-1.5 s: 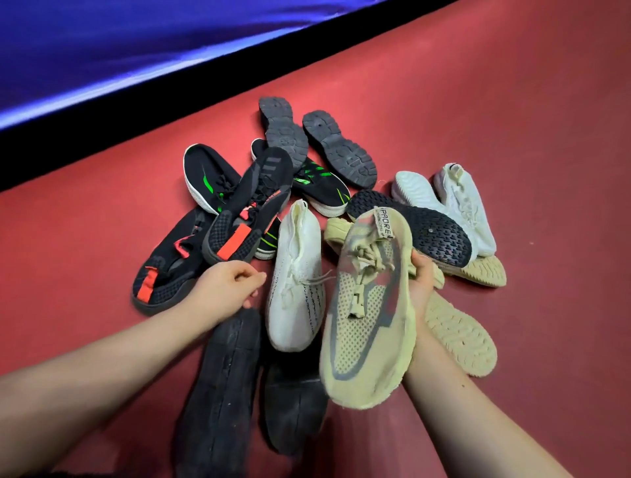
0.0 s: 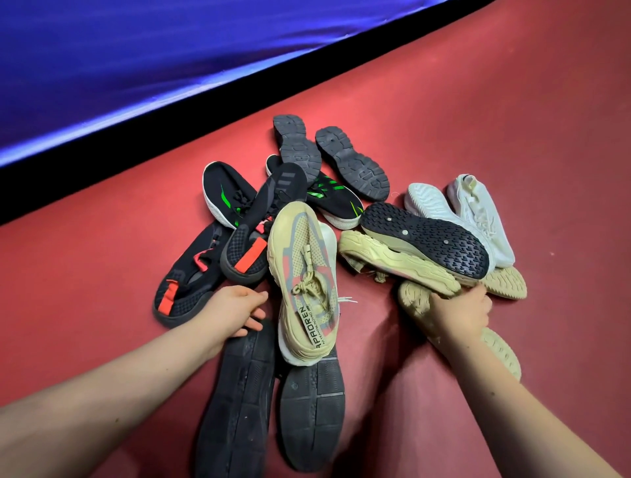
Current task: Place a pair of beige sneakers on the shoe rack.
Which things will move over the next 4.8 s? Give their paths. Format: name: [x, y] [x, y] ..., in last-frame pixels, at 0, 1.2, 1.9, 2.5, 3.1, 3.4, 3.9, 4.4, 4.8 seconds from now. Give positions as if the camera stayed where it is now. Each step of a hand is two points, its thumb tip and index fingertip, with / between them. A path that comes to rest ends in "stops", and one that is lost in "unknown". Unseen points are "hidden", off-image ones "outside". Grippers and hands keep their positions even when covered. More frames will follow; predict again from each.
beige sneaker with grey and pink trim: [304, 280] [304, 280] [304, 281] [301, 285] outside hidden hidden hidden hidden
beige sneaker with grey and pink trim: [397, 262] [391, 271] [389, 273] [377, 279] [405, 421] hidden hidden hidden hidden
left hand: [267, 292]/[266, 302] [273, 297]/[271, 310] [302, 302]/[290, 304] [284, 310]/[288, 304] outside unknown
right hand: [432, 293]/[466, 290] [420, 311]/[420, 323] [380, 307]/[398, 302] [379, 312]/[383, 308] outside unknown

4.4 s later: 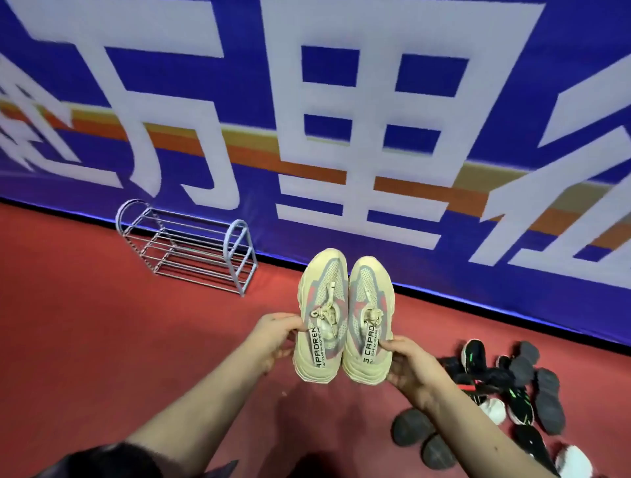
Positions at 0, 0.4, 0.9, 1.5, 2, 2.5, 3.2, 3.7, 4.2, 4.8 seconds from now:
beige sneaker with grey and pink trim: [321, 315] [134, 307] [80, 254] [17, 202] [45, 216] [113, 270] [151, 267] [153, 266] [153, 264] [151, 259]
beige sneaker with grey and pink trim: [370, 319] [194, 303] [136, 256] [62, 209] [67, 224] [133, 279] [167, 269] [171, 268] [170, 266] [166, 262]
left hand: [306, 333]/[312, 324] [130, 325]/[137, 317] [81, 275]/[91, 271] [24, 221]/[31, 224] [49, 236]/[53, 235] [115, 281]/[120, 287] [151, 275]/[155, 273] [153, 281]/[153, 282] [153, 279]/[154, 280] [153, 272]/[154, 273]
right hand: [378, 346]/[380, 342] [200, 328]/[212, 323] [142, 275]/[154, 273] [65, 225]/[78, 224] [66, 246]/[71, 243] [136, 293]/[139, 294] [169, 280]/[170, 278] [173, 281]/[171, 285] [172, 280]/[171, 282] [171, 273]/[170, 275]

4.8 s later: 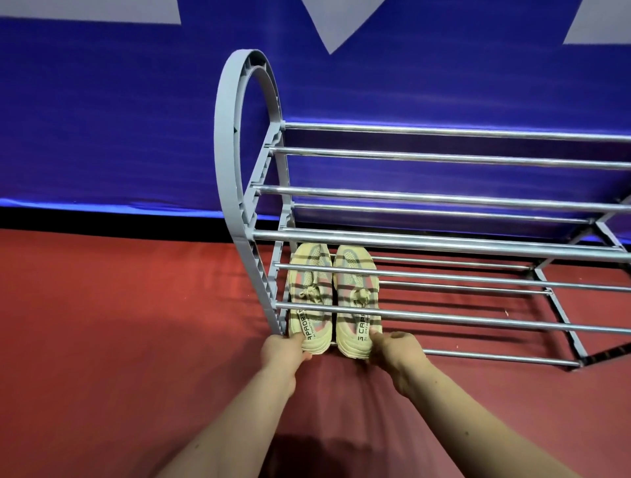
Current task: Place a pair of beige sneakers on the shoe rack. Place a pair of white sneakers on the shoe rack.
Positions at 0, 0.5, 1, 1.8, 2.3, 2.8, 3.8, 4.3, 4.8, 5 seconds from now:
beige sneaker with grey and pink trim: [311, 299] [310, 299] [317, 277] [317, 277] [317, 277] hidden hidden hidden hidden hidden
beige sneaker with grey and pink trim: [357, 301] [355, 299] [359, 284] [359, 284] [359, 284] hidden hidden hidden hidden hidden
left hand: [302, 336]/[304, 337] [300, 336]/[298, 337] [301, 346]/[301, 353] unknown
right hand: [369, 332]/[374, 341] [364, 338]/[362, 347] [373, 345]/[371, 353] unknown

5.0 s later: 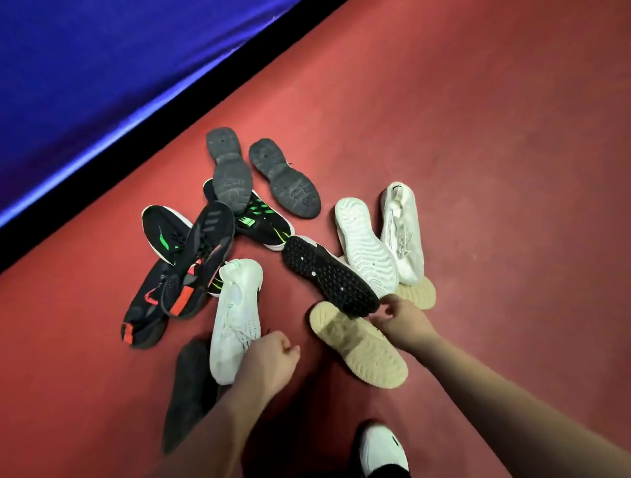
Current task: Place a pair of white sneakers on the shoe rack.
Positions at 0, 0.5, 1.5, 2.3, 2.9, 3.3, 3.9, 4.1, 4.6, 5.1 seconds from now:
white sneaker with green accents and black sole: [237, 320] [237, 320] [235, 327] [234, 327] [248, 318] [256, 306] [259, 307] [260, 306] [261, 305] [240, 279]
white sneaker with green accents and black sole: [330, 276] [331, 276] [311, 257] [311, 257] [310, 260] [310, 258] [306, 250] [308, 252] [309, 258] [315, 258]
left hand: [300, 345]/[292, 353] [274, 265]/[270, 274] [234, 275]/[235, 281] [225, 278]/[222, 287] [226, 295]/[234, 293] [225, 288]/[230, 290] [232, 287]/[231, 298] [234, 290]/[232, 301] [246, 294]/[257, 286] [234, 273]/[220, 276]
right hand: [369, 317]/[378, 307] [321, 260]/[332, 258] [354, 266]/[357, 269] [335, 267]/[366, 250] [309, 261]/[317, 270] [303, 276]/[317, 269] [305, 308]/[295, 287] [300, 295]/[304, 286] [306, 290]/[327, 281] [321, 282]/[333, 284]

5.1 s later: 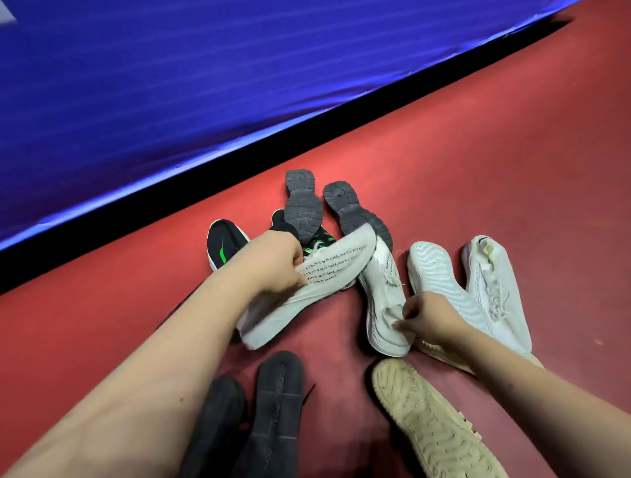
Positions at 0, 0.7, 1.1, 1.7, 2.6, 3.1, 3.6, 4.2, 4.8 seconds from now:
white sneaker with green accents and black sole: [308, 285] [323, 322] [324, 318] [320, 316] hidden hidden hidden hidden hidden
white sneaker with green accents and black sole: [385, 298] [371, 333] [370, 333] [374, 322] hidden hidden hidden hidden hidden
left hand: [301, 278]/[287, 274] [295, 329]/[279, 347] [343, 330]/[323, 335] [330, 326]/[317, 331] unknown
right hand: [394, 326]/[411, 329] [374, 339]/[392, 348] [381, 352]/[394, 362] [377, 335]/[386, 339] unknown

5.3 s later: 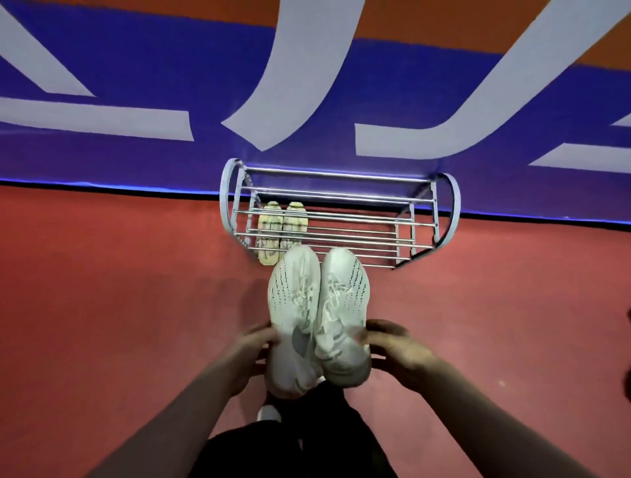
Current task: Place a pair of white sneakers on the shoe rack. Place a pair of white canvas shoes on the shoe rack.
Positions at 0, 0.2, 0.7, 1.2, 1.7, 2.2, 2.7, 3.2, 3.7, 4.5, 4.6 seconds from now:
white sneaker with green accents and black sole: [294, 320] [288, 294] [303, 283] [312, 257] [317, 248] [315, 245] [317, 245] [338, 249] [338, 249] hidden hidden
white sneaker with green accents and black sole: [342, 316] [324, 302] [332, 286] [341, 246] [342, 247] [339, 243] [338, 242] [348, 247] [348, 247] hidden hidden
left hand: [282, 342]/[291, 333] [286, 321]/[291, 319] [302, 292]/[305, 289] [312, 258]/[312, 256] [312, 250]/[315, 247] [305, 247]/[306, 244] [312, 250]/[313, 247] [324, 286]/[322, 283] [453, 355]/[448, 365] outside outside
right hand: [355, 343]/[349, 332] [335, 327]/[333, 320] [339, 298]/[338, 292] [345, 254]/[343, 256] [348, 260]/[348, 255] [345, 255]/[345, 252] [343, 256]/[341, 255] [372, 300]/[371, 302] [532, 414]/[524, 418] unknown

